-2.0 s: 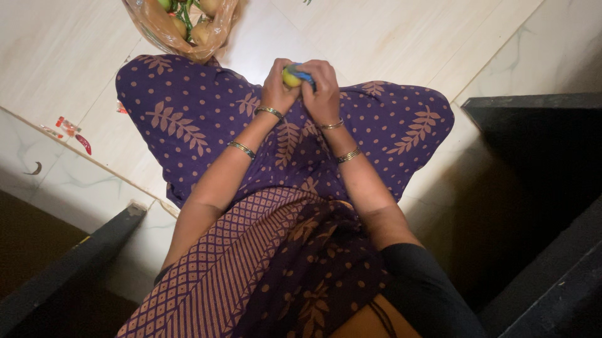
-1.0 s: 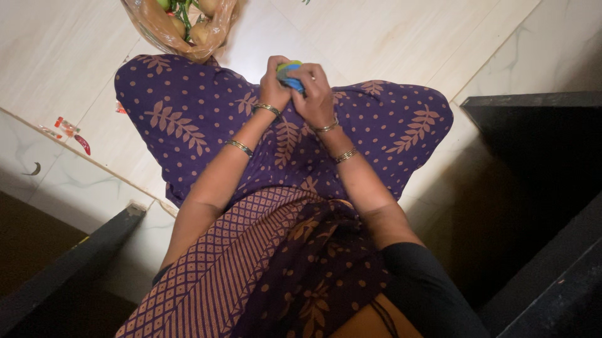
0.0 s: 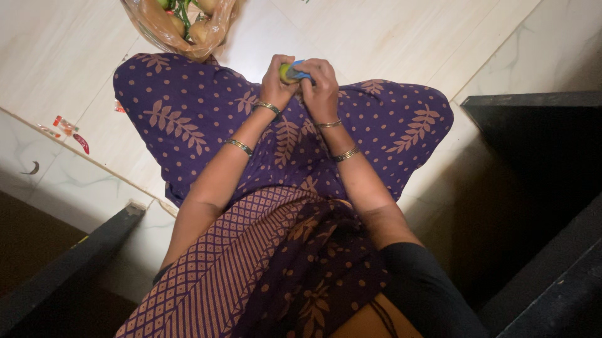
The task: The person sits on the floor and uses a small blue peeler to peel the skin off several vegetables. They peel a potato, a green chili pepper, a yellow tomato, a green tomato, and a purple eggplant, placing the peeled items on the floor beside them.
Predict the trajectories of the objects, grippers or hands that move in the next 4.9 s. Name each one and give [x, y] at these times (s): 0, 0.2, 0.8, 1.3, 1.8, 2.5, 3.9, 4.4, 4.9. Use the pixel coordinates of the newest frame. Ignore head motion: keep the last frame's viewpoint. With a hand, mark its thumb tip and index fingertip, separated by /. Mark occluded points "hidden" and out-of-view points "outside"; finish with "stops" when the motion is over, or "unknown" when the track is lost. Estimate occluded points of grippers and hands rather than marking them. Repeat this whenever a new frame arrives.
small blue cloth-like peeler: [298, 71] [312, 69] [302, 69] [309, 66] [292, 70] [304, 68] [312, 66] [307, 65] [307, 67]
right hand: [307, 76]/[300, 67] [315, 70]/[309, 64] [312, 69]/[298, 62] [312, 71]/[305, 58] [304, 79]/[296, 68] [310, 68]/[302, 62] [319, 71]/[311, 62] [318, 68]/[308, 60] [317, 69]/[306, 62]

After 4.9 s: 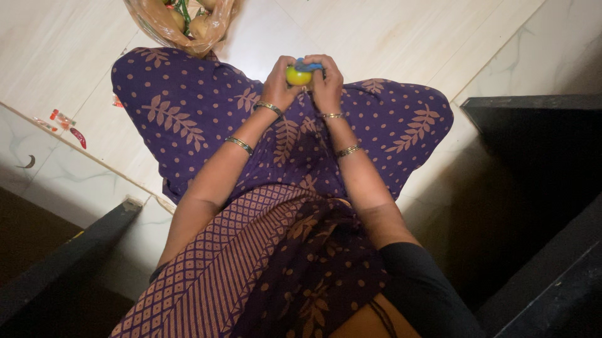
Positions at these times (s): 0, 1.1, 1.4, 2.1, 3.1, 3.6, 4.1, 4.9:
yellow-green tomato: [298, 75] [296, 78] [297, 78] [299, 81] [295, 79] [291, 80] [288, 82] [285, 79]
small blue cloth-like peeler: [309, 66] [305, 65] [306, 68] [309, 65] [309, 68] [300, 77] [294, 83] [297, 82]
left hand: [305, 86]/[294, 63] [304, 91]/[287, 70] [298, 89]/[288, 67] [301, 91]/[293, 71] [305, 90]/[289, 70] [301, 84]/[285, 67] stops
right hand: [318, 68]/[307, 61] [311, 70]/[305, 63] [315, 74]/[307, 66] [313, 69]/[305, 63] [313, 73]/[307, 65] [307, 83]/[300, 67] [305, 90]/[294, 76] [301, 88]/[299, 76]

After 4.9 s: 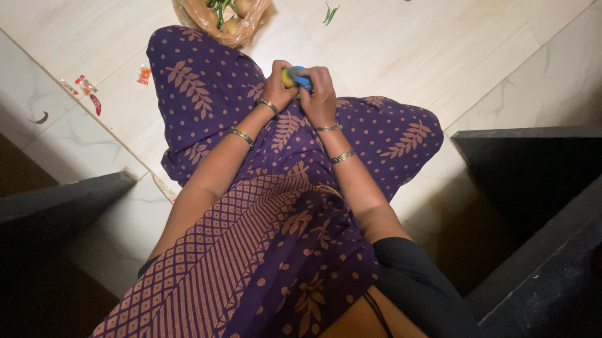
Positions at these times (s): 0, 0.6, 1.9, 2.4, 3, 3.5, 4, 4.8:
small blue cloth-like peeler: [300, 77] [306, 76] [312, 72] [299, 75] [313, 83] [315, 83] [306, 78] [303, 77]
left hand: [298, 87]/[287, 66] [299, 87]/[287, 66] [306, 95]/[297, 72] [301, 90]/[289, 66] [299, 85]/[288, 64] [304, 90]/[292, 68] stops
right hand: [303, 84]/[303, 72] [309, 80]/[307, 71] [314, 77]/[309, 70] [308, 83]/[301, 66] [310, 82]/[311, 78] [312, 83]/[312, 77] [308, 78]/[305, 71] [312, 80]/[306, 73]

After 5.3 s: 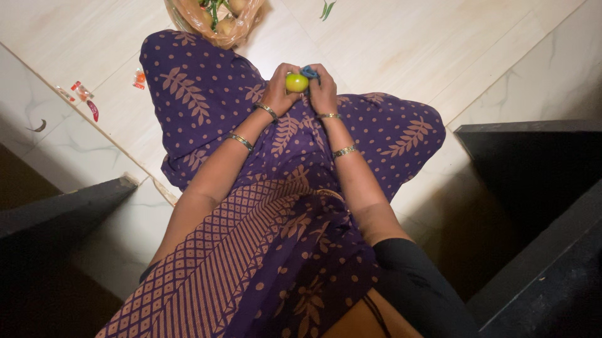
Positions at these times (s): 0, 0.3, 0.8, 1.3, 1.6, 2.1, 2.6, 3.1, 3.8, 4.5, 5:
yellow-green tomato: [297, 83] [297, 83] [295, 83] [297, 84] [299, 85] [295, 84] [299, 83] [295, 75] [322, 56] outside outside
small blue cloth-like peeler: [309, 73] [309, 72] [305, 75] [309, 75] [311, 74] [307, 80] [314, 77] [312, 77] [330, 45] outside [448, 2]
left hand: [301, 94]/[295, 72] [302, 94]/[294, 72] [304, 91]/[291, 70] [304, 96]/[294, 74] [306, 98]/[296, 75] [304, 95]/[292, 73] [306, 97]/[295, 72] [303, 83]/[294, 69] [315, 60]/[319, 52] [305, 69]/[305, 54] [295, 42]/[298, 33]
right hand: [313, 75]/[307, 72] [312, 76]/[307, 70] [309, 75]/[304, 70] [313, 77]/[307, 75] [316, 76]/[309, 72] [314, 78]/[305, 74] [318, 79]/[311, 74] [320, 77]/[310, 66] [313, 67]/[325, 35] outside [441, 12]/outside

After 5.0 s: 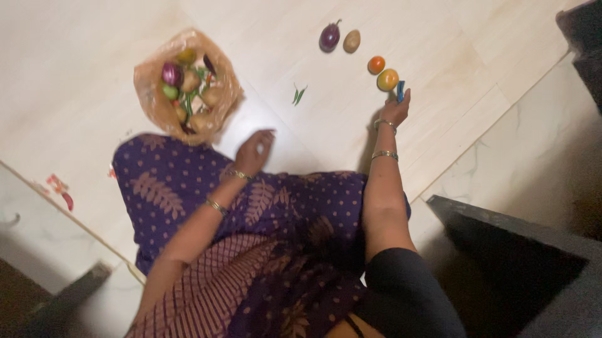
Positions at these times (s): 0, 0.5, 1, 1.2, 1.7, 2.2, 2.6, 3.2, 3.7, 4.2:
small blue cloth-like peeler: [401, 91] [365, 108] [312, 140] [303, 145] [279, 154] [260, 170] [284, 156] [263, 168] [289, 154] [266, 171]
glossy purple eggplant: [172, 74] [176, 85] [192, 105] [254, 142] [271, 164] [261, 157] [276, 170] [259, 161] [270, 170] [259, 160]
left hand: [271, 138]/[274, 130] [175, 88]/[171, 76] [199, 113]/[194, 98] [250, 142]/[260, 133] [270, 146]/[279, 155] [253, 140]/[268, 147] [272, 148]/[280, 157] [252, 145]/[265, 148] [272, 149]/[280, 160] [250, 145]/[261, 146]
right hand: [397, 99]/[412, 85] [362, 114]/[364, 105] [311, 145]/[314, 135] [301, 148]/[303, 139] [286, 158]/[278, 148] [270, 174]/[259, 164] [290, 158]/[282, 151] [268, 175]/[262, 167] [290, 157]/[287, 151] [268, 171]/[265, 164]

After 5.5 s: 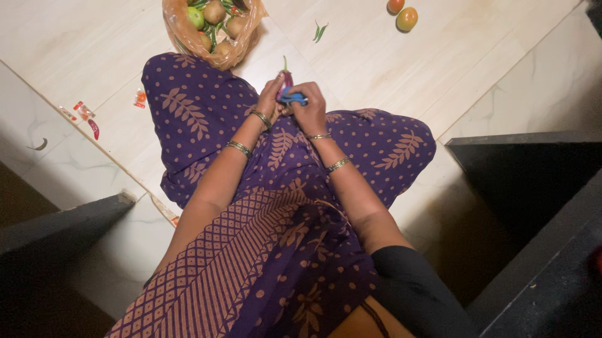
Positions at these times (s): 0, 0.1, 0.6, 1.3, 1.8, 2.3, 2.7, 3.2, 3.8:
small blue cloth-like peeler: [293, 98] [302, 92] [298, 92] [293, 98] [304, 89] [299, 95] [310, 86] [288, 101] [313, 88]
glossy purple eggplant: [285, 85] [288, 89] [288, 90] [290, 87] [291, 93] [285, 87] [294, 96] [284, 84] [294, 100]
left hand: [280, 73]/[289, 81] [286, 78]/[294, 83] [282, 77]/[294, 85] [284, 78]/[291, 89] [286, 79]/[296, 89] [281, 78]/[287, 84] [290, 85]/[296, 92] [273, 76]/[281, 76] [288, 87]/[298, 94]
right hand: [291, 96]/[289, 92] [300, 93]/[299, 89] [298, 92]/[296, 89] [293, 98]/[290, 94] [302, 91]/[300, 87] [296, 93]/[293, 90] [309, 88]/[308, 82] [289, 101]/[285, 97] [310, 90]/[309, 84]

